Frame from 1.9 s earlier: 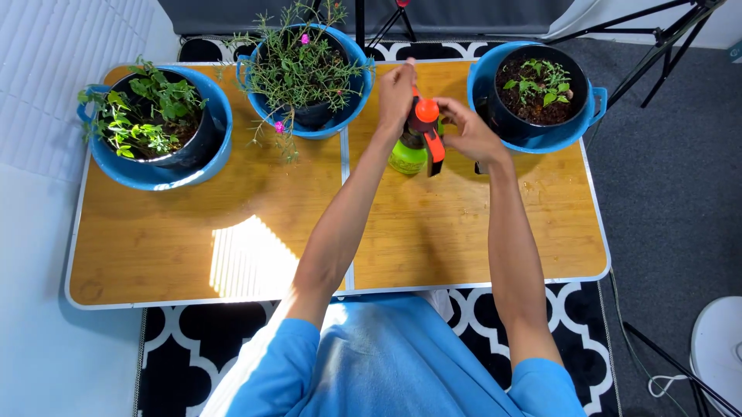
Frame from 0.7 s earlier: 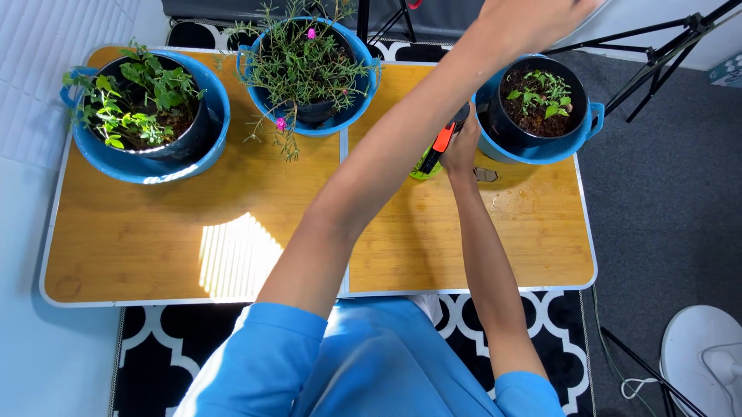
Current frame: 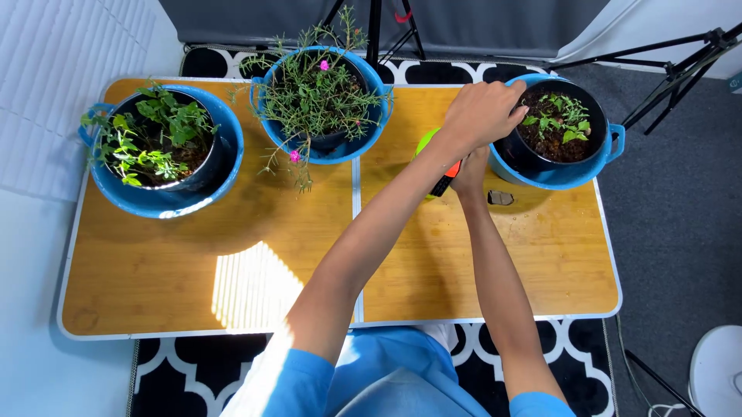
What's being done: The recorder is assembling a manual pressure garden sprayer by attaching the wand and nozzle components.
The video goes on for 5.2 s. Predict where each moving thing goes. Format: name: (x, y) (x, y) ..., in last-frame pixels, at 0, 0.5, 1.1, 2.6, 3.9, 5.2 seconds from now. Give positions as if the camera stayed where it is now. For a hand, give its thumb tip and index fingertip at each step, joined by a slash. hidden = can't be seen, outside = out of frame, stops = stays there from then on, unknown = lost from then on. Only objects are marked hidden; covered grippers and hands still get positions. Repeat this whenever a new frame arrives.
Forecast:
green pump sprayer with black and orange head: (443, 171) (444, 173) (438, 149) (446, 170) stops
left hand: (528, 110)/(512, 97) (556, 74)/(527, 74) (522, 109)/(508, 110) (550, 61)/(545, 49) (553, 58)/(539, 43) (514, 105)/(491, 109)

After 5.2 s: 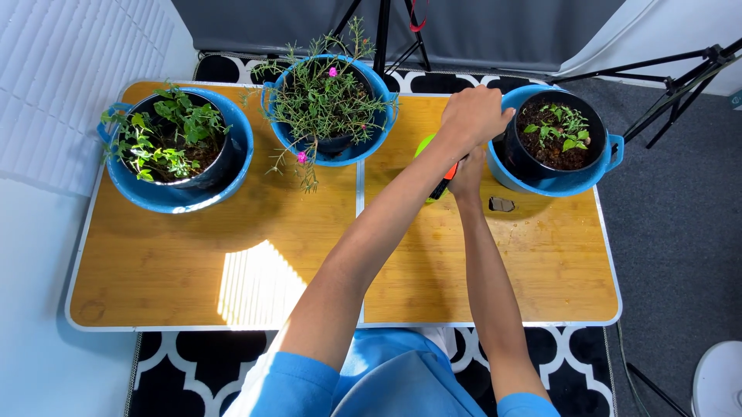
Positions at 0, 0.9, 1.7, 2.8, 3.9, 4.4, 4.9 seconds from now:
green pump sprayer with black and orange head: (442, 171) (444, 172) (444, 176) (441, 156) (447, 164) stops
left hand: (513, 112)/(491, 116) (519, 100)/(502, 94) (526, 87)/(506, 86) (488, 107)/(486, 101) unknown
right hand: (446, 142)/(452, 142) (445, 141)/(453, 134) (447, 137)/(456, 128) (434, 140)/(451, 137) (443, 135)/(462, 130) stops

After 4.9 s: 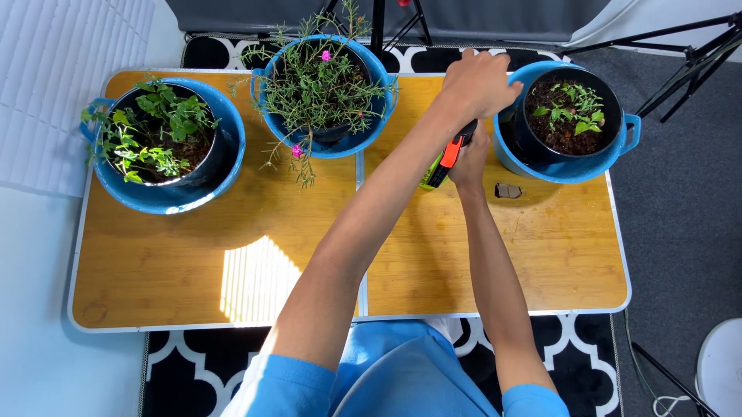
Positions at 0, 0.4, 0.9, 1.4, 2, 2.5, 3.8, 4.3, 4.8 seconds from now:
green pump sprayer with black and orange head: (445, 159) (444, 165) (443, 166) (444, 163) (448, 161) (448, 161) (461, 170) (476, 173) (479, 175)
left hand: (518, 85)/(500, 72) (513, 88)/(499, 75) (488, 112)/(490, 94) (551, 72)/(542, 51) (501, 86)/(511, 79) (489, 97)/(501, 88) (493, 141)/(500, 119) (508, 149)/(509, 123) (504, 148)/(510, 125)
right hand: (448, 125)/(457, 119) (447, 130)/(455, 123) (453, 123)/(466, 105) (443, 128)/(457, 119) (450, 127)/(459, 114) (448, 126)/(458, 113) (483, 165)/(495, 125) (498, 134)/(509, 122) (570, 75)/(588, 60)

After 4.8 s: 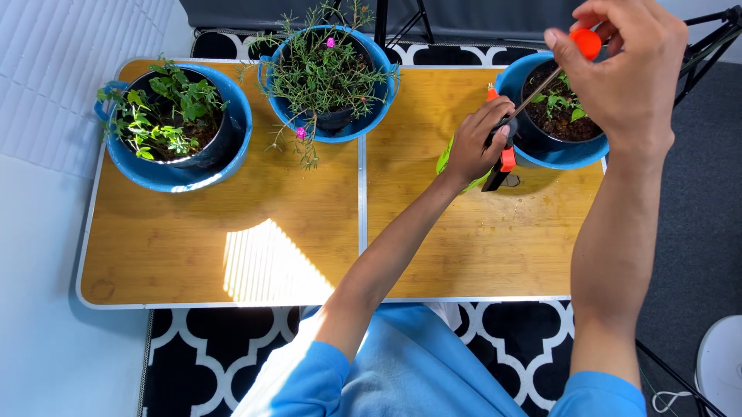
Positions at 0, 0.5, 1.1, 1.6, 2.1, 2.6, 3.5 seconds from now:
left hand: (505, 129)/(512, 108) (503, 130)/(513, 107) (503, 133)/(511, 110) (501, 130)/(505, 113) (503, 133)/(504, 121) (500, 130)/(508, 106) (501, 131)/(504, 103)
right hand: (567, 48)/(584, 33) (566, 11)/(579, 0) (492, 44)/(510, 36) (471, 80)/(486, 77) (470, 95)/(493, 93) (604, 7)/(608, 2) (486, 68)/(506, 45)

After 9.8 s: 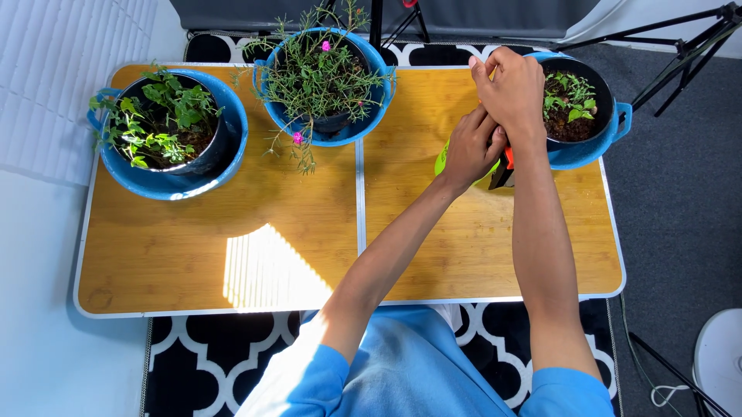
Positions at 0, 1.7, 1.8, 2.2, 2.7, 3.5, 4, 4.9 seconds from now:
left hand: (502, 128)/(505, 112) (496, 132)/(505, 111) (498, 131)/(506, 110) (497, 131)/(501, 107) (499, 128)/(490, 94) (500, 128)/(485, 94) (501, 131)/(489, 97) (498, 132)/(495, 101)
right hand: (471, 59)/(489, 75) (575, 14)/(572, 31) (528, 14)/(531, 23) (466, 39)/(489, 46) (458, 62)/(481, 63) (452, 83)/(473, 87) (466, 75)/(486, 83) outside/(538, 17)

